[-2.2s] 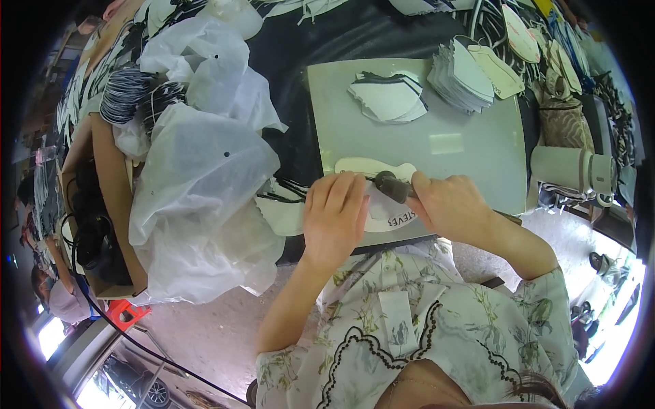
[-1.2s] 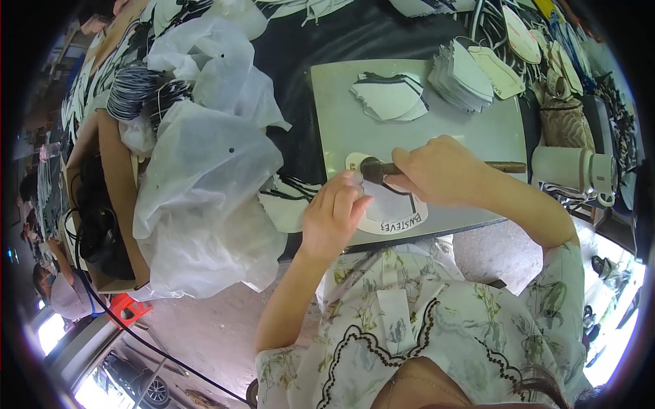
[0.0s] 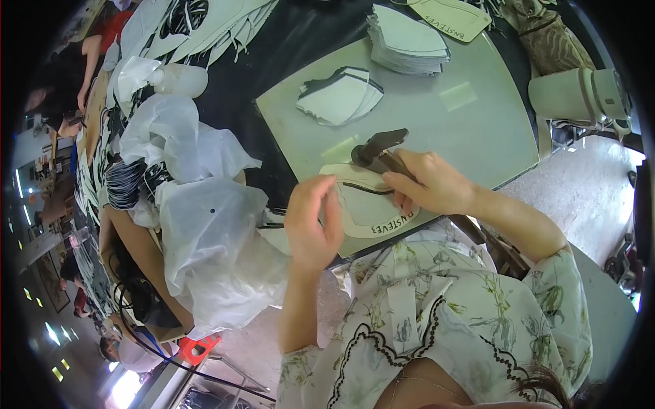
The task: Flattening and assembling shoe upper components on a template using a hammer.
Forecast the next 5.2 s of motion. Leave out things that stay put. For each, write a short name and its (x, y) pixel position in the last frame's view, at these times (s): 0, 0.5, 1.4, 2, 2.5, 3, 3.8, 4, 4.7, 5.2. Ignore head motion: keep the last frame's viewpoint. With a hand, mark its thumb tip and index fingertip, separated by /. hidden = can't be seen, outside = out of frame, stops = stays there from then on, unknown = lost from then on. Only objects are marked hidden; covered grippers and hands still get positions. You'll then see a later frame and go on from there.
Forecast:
wooden-handled hammer: (411, 179) (411, 180) (419, 154) (443, 165) (442, 164) (444, 163) (442, 141) stops
white shoe upper piece with black trim: (366, 204) (367, 203) (374, 203) (370, 203) (370, 204) (373, 207) (322, 216) (358, 214) (393, 195) (394, 213)
left hand: (342, 195)/(336, 181) (364, 219)/(350, 189) (360, 223)/(353, 212) (373, 220)/(316, 171) (348, 197)/(343, 191) (345, 196)/(327, 186) (298, 213)/(266, 200) (335, 205)/(311, 182) (351, 212)/(356, 197) (352, 228)/(361, 224)
right hand: (383, 179)/(399, 184) (383, 175)/(397, 184) (375, 181)/(396, 163) (405, 195)/(429, 151) (405, 194)/(429, 150) (403, 192)/(429, 149) (404, 162)/(411, 126) (365, 215)/(357, 193) (385, 210)/(382, 207) (389, 226)/(381, 216)

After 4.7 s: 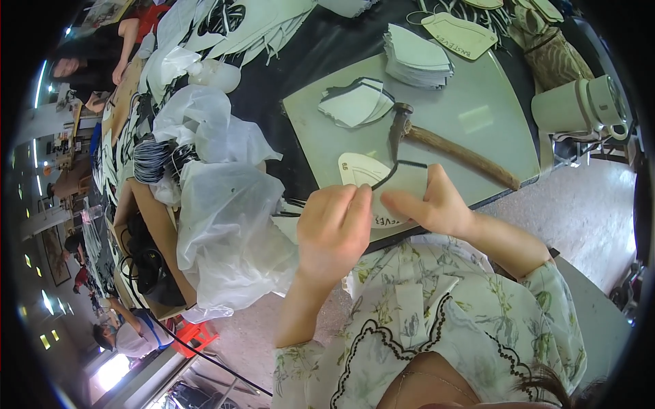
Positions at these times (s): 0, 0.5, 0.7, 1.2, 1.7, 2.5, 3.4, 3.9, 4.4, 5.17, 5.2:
white shoe upper piece with black trim: (397, 189) (397, 206) (396, 208) (398, 210) (402, 211) (353, 207) (383, 194) stops
left hand: (359, 200)/(363, 185) (358, 216)/(366, 212) (361, 213)/(365, 207) (375, 215)/(373, 214) (374, 220)/(375, 217) (330, 187)/(336, 184) (365, 177)/(366, 174) (365, 178)/(368, 175) (367, 184)/(363, 172) (370, 191)/(366, 176) (370, 190)/(366, 176)
right hand: (388, 202)/(387, 201) (391, 217)/(385, 208) (390, 215)/(384, 206) (391, 220)/(390, 221) (395, 218)/(395, 221) (422, 224)/(411, 209) (435, 211)/(418, 202) (433, 209)/(410, 195) (430, 206)/(401, 186) stops

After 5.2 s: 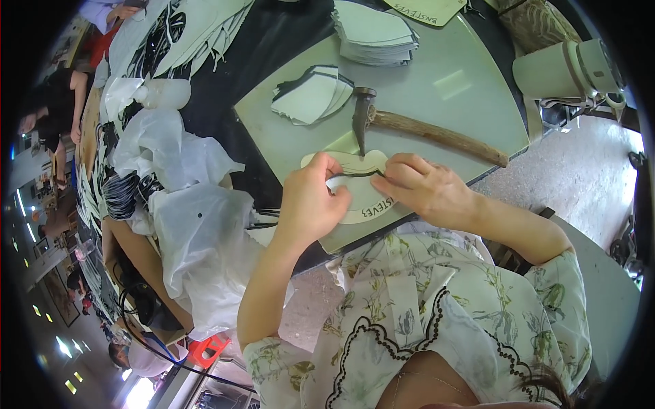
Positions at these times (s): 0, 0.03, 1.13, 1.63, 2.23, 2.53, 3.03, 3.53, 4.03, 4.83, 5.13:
left hand: (342, 188)/(337, 172) (343, 188)/(337, 172) (344, 185)/(350, 173) (365, 178)/(362, 176) (365, 175)/(360, 170) (357, 181)/(356, 174) (362, 198)/(365, 176) (360, 194)/(361, 185) (329, 189)/(333, 171) (332, 198)/(340, 177) (332, 196)/(342, 178)
right hand: (405, 196)/(379, 179) (405, 196)/(379, 179) (408, 192)/(388, 177) (405, 192)/(386, 177) (405, 192)/(386, 178) (405, 191)/(388, 178) (403, 186)/(380, 167) (404, 184)/(376, 168) (390, 199)/(360, 180) (386, 202)/(358, 180) (407, 167)/(375, 138)

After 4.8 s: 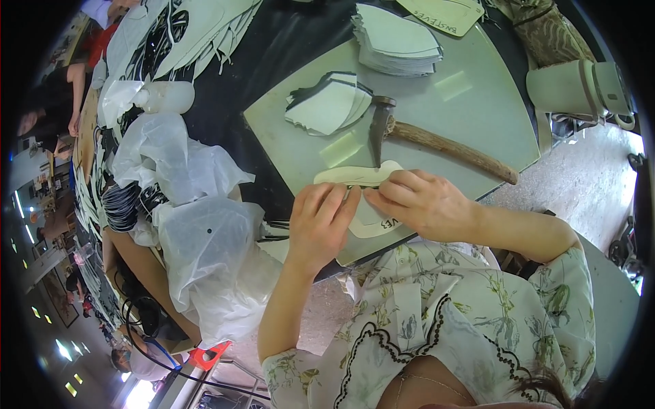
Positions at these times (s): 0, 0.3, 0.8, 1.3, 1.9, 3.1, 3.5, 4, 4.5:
wooden-handled hammer: (441, 143) (441, 143) (446, 187) (447, 182) (441, 181) (437, 177) (434, 177) (429, 168) (426, 176)
left hand: (345, 211)/(354, 190) (345, 208)/(356, 190) (344, 208)/(358, 188) (349, 205)/(359, 185) (349, 205)/(355, 187) (351, 189)/(349, 187) (344, 189)/(343, 182) (338, 200)/(335, 184) (342, 206)/(343, 198)
right hand: (400, 214)/(373, 193) (422, 181)/(394, 153) (419, 194)/(419, 178) (407, 198)/(425, 183) (402, 197)/(420, 181) (413, 185)/(420, 173) (409, 187)/(417, 174) (398, 180)/(412, 168) (391, 190)/(408, 174)

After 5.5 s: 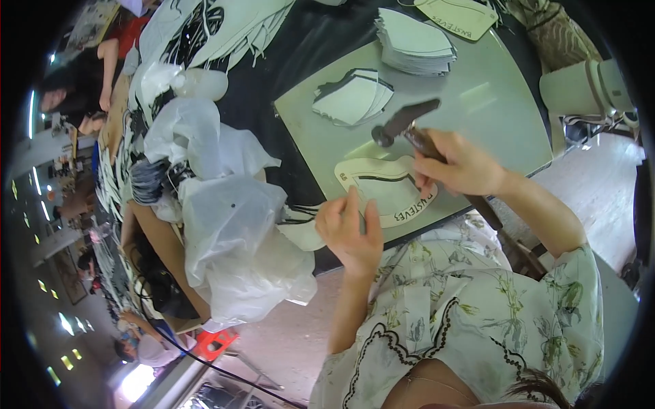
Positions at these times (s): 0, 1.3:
white shoe upper piece with black trim: (386, 195) (367, 218)
left hand: (370, 205)/(355, 191) (342, 225)/(339, 220)

